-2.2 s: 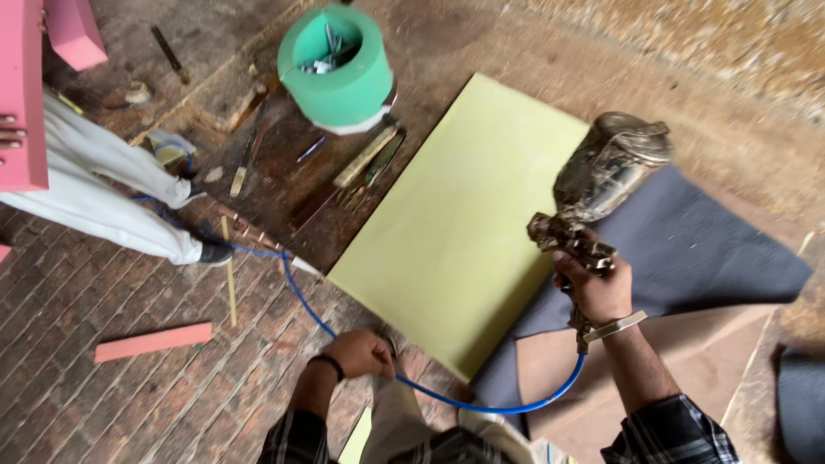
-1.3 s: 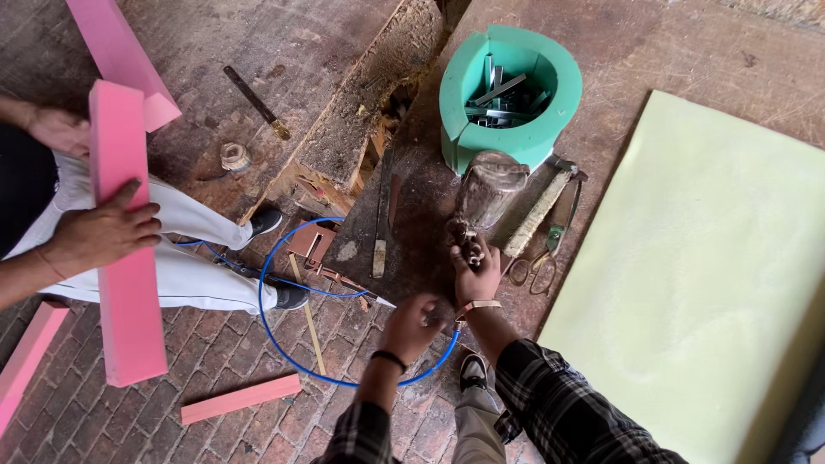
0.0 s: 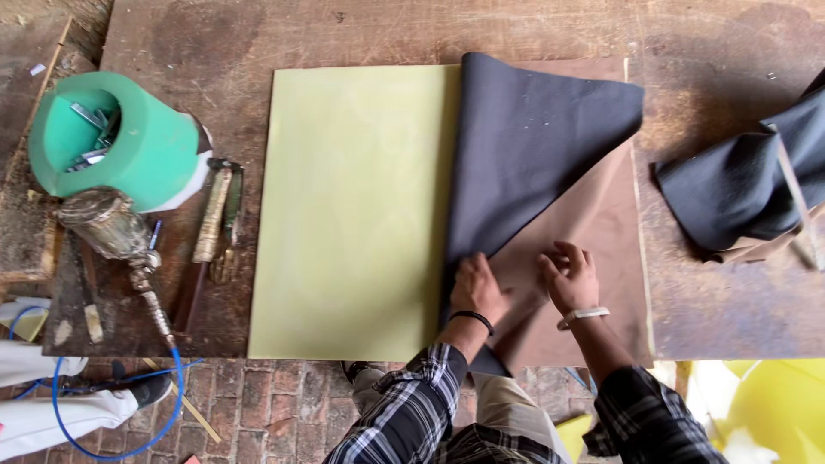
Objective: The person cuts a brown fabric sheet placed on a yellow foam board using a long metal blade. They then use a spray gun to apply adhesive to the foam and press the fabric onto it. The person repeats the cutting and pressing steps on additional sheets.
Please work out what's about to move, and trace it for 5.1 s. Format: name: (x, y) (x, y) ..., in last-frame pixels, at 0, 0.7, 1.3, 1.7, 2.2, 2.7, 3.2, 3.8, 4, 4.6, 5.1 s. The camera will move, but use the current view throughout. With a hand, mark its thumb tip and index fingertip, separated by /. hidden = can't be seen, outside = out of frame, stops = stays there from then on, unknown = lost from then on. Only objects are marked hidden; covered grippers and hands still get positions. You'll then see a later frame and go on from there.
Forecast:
brown fabric sheet with grey backing: (541, 206) (507, 242) (438, 242) (434, 231) (455, 215) (476, 200) (465, 159) (466, 182) (474, 183) (454, 197) (448, 206)
left hand: (504, 289)/(483, 261) (377, 341)/(386, 322) (262, 353)/(251, 358) (291, 331)/(287, 335) (425, 282)/(414, 251) (369, 175)/(361, 154) (351, 100)/(339, 73) (341, 85)/(320, 62) (341, 86)/(321, 64) (443, 253)/(435, 219) (435, 322)/(419, 290)
right hand: (542, 258)/(558, 244) (558, 130)/(539, 130) (378, 104)/(363, 114) (332, 102)/(324, 116) (334, 144)/(334, 147) (298, 169)/(321, 173) (369, 150)/(380, 118) (395, 94)/(407, 66) (406, 104)/(422, 74) (514, 277)/(509, 258) (616, 262)/(622, 255)

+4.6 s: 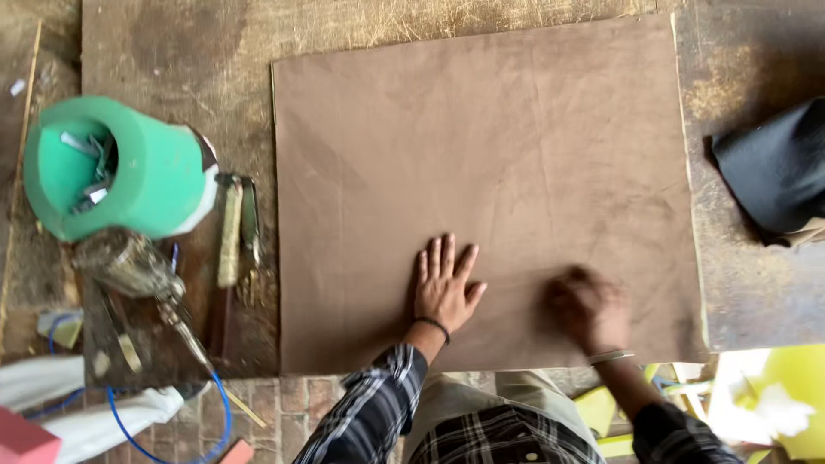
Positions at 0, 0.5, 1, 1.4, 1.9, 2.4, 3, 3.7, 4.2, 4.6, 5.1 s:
metal spray gun: (144, 277) (144, 277) (144, 277) (180, 267) (191, 257) (452, 214) (630, 50) outside (730, 386) (644, 390) (743, 411)
blue air hose: (142, 451) (142, 451) (142, 451) (142, 451) (142, 451) (356, 405) (476, 310) (491, 342) (454, 423) (400, 456) (399, 443)
brown fabric sheet with grey backing: (483, 200) (483, 223) (445, 224) (381, 216) (359, 218) (348, 245) stops
left hand: (482, 281)/(469, 241) (479, 360)/(457, 325) (376, 346)/(342, 320) (250, 333)/(223, 323) (218, 326)/(190, 315) (405, 363)/(387, 291) (490, 330)/(491, 332) (494, 362)/(497, 356) (446, 437)/(456, 425) outside/(381, 456) (377, 451)/(382, 440)
right hand: (566, 298)/(560, 279) (686, 269)/(693, 260) (511, 242)/(510, 226) (314, 281)/(308, 263) (265, 310)/(270, 289) (400, 260)/(442, 225) (577, 114)/(607, 75) (753, 209)/(790, 182) (655, 397)/(665, 380) (572, 396)/(607, 360) (629, 391)/(672, 364)

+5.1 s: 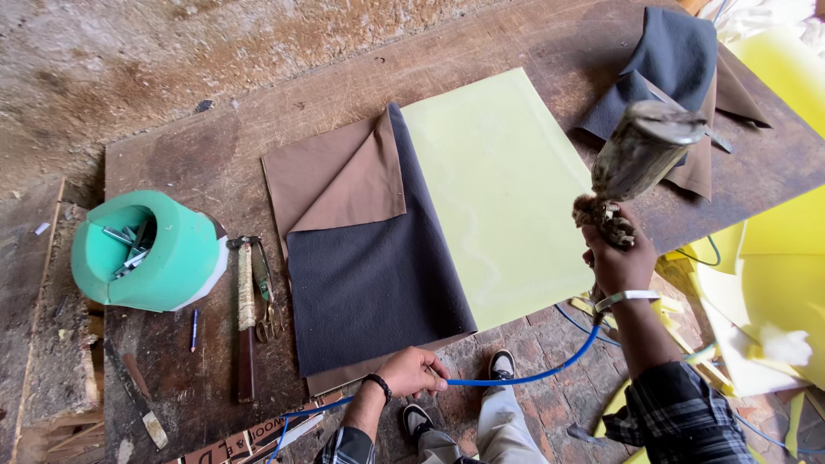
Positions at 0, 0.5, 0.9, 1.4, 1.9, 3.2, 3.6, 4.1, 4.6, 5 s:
metal spray gun: (625, 180) (679, 175) (640, 207) (347, 241) (234, 302) (206, 295) stops
blue air hose: (458, 383) (506, 368) (509, 373) (340, 451) outside stops
brown fabric sheet with grey backing: (361, 245) (361, 245) (361, 245) (361, 245) (361, 245) (399, 205) (389, 203) (388, 193) (411, 190) (453, 198)
left hand: (442, 384)/(443, 378) (481, 374)/(481, 373) (476, 369)/(475, 370) (334, 443)/(332, 457) (268, 418)/(276, 434) (366, 296)/(346, 288) (349, 285)/(343, 290) (378, 270)/(384, 259) (423, 256)/(430, 236) (545, 251)/(549, 254)
right hand: (587, 230)/(604, 207) (629, 222)/(638, 206) (612, 248)/(622, 230) (357, 292)/(363, 258) (257, 341)/(264, 311) (479, 238)/(438, 232) (502, 248)/(470, 231) (507, 247)/(496, 231) (497, 267)/(495, 228) (570, 266)/(564, 229)

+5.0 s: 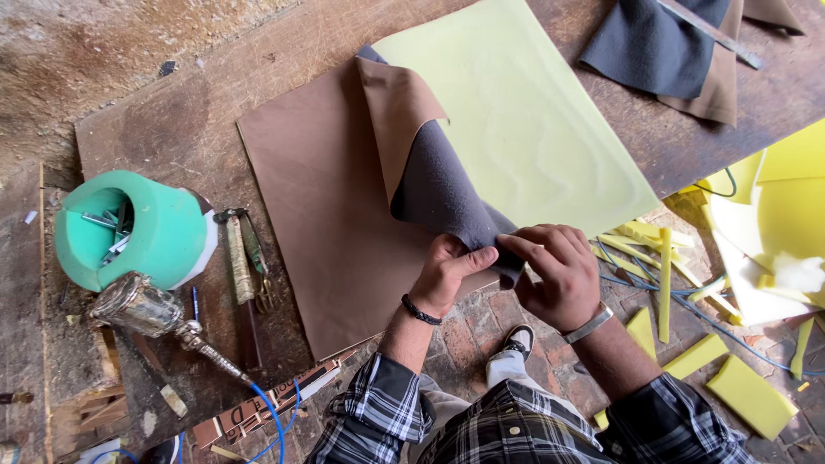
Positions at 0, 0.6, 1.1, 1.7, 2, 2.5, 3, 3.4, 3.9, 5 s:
brown fabric sheet with grey backing: (380, 200) (383, 190) (425, 173) (423, 185) (419, 172) (431, 177) (415, 169) (399, 148) (424, 141) (424, 141)
left hand: (489, 251)/(495, 251) (435, 151)/(410, 137) (354, 163)/(355, 158) (560, 165)/(538, 159) (608, 140)/(610, 106) (496, 133)/(478, 120) (454, 66)/(445, 72) (478, 7)/(469, 11) (400, 69)/(380, 52) (471, 134)/(449, 107)
right hand: (516, 266)/(502, 231) (568, 245)/(563, 230) (645, 163)/(645, 167) (661, 176)/(665, 179) (649, 179)/(657, 176) (545, 151)/(555, 116) (463, 200)/(452, 169) (407, 92)/(400, 59) (450, 20)/outside (557, 137)/(596, 108)

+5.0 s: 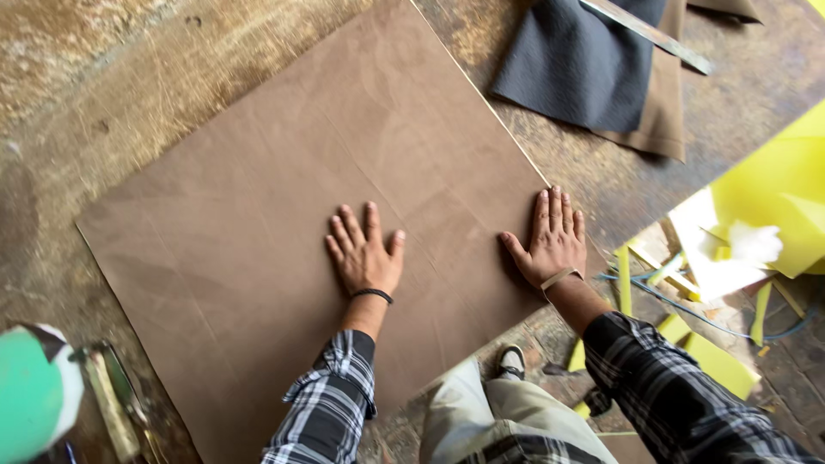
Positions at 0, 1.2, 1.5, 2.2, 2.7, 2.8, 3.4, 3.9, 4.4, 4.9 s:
brown fabric sheet with grey backing: (342, 219) (342, 219) (342, 219) (342, 219) (354, 260) (344, 265) (459, 322) outside outside outside
pale yellow foam sheet: hidden hidden hidden hidden (382, 407) (385, 386) outside outside outside outside
left hand: (400, 233)/(368, 202) (237, 298)/(199, 277) (186, 223)/(147, 201) (227, 283)/(188, 268) (346, 430)/(350, 407) (323, 429)/(334, 412) outside/(383, 455) outside outside outside
right hand: (502, 231)/(545, 188) (251, 298)/(244, 254) (203, 221)/(203, 178) (331, 298)/(344, 253) (452, 342)/(456, 335) (439, 340)/(445, 334) (556, 433)/(551, 433) outside outside outside

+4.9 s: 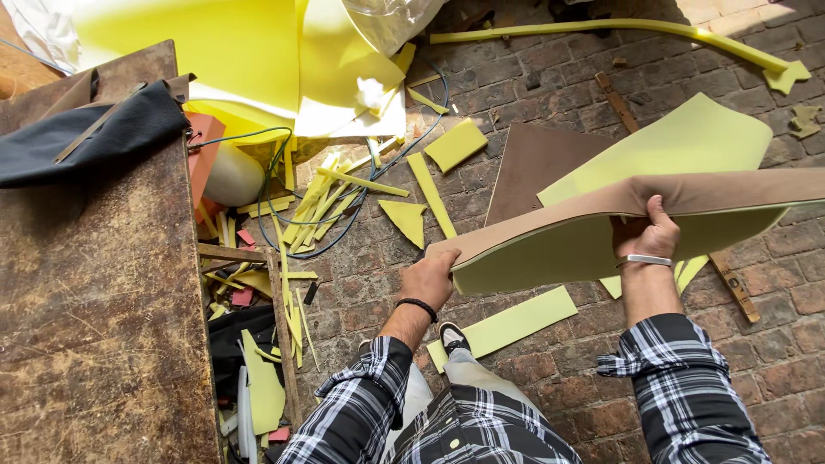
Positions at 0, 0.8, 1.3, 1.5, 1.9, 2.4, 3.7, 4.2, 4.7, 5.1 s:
brown fabric sheet with grey backing: (619, 200) (594, 147) stops
grey and brown fabric offcut: (90, 135) (90, 135) (90, 135) (90, 135) (97, 102) (49, 102) outside outside hidden hidden
long steel ruler: (98, 124) (98, 124) (98, 124) (98, 124) (183, 125) (136, 169) outside hidden hidden hidden
left hand: (446, 270)/(458, 253) (311, 252)/(308, 240) (191, 202)/(191, 200) (161, 176)/(158, 174) (126, 128)/(111, 115) (110, 182)/(118, 185) outside (70, 346)/(58, 354) (151, 126)/(151, 129) (164, 53)/(165, 56)
right hand: (659, 193)/(648, 179) (484, 261)/(485, 267) (284, 144)/(289, 144) (235, 128)/(251, 122) (175, 117)/(170, 60) (142, 121)/(137, 119) (141, 450)/(128, 433) (139, 299)/(144, 290) (245, 105)/(254, 103) (256, 59)/(259, 61)

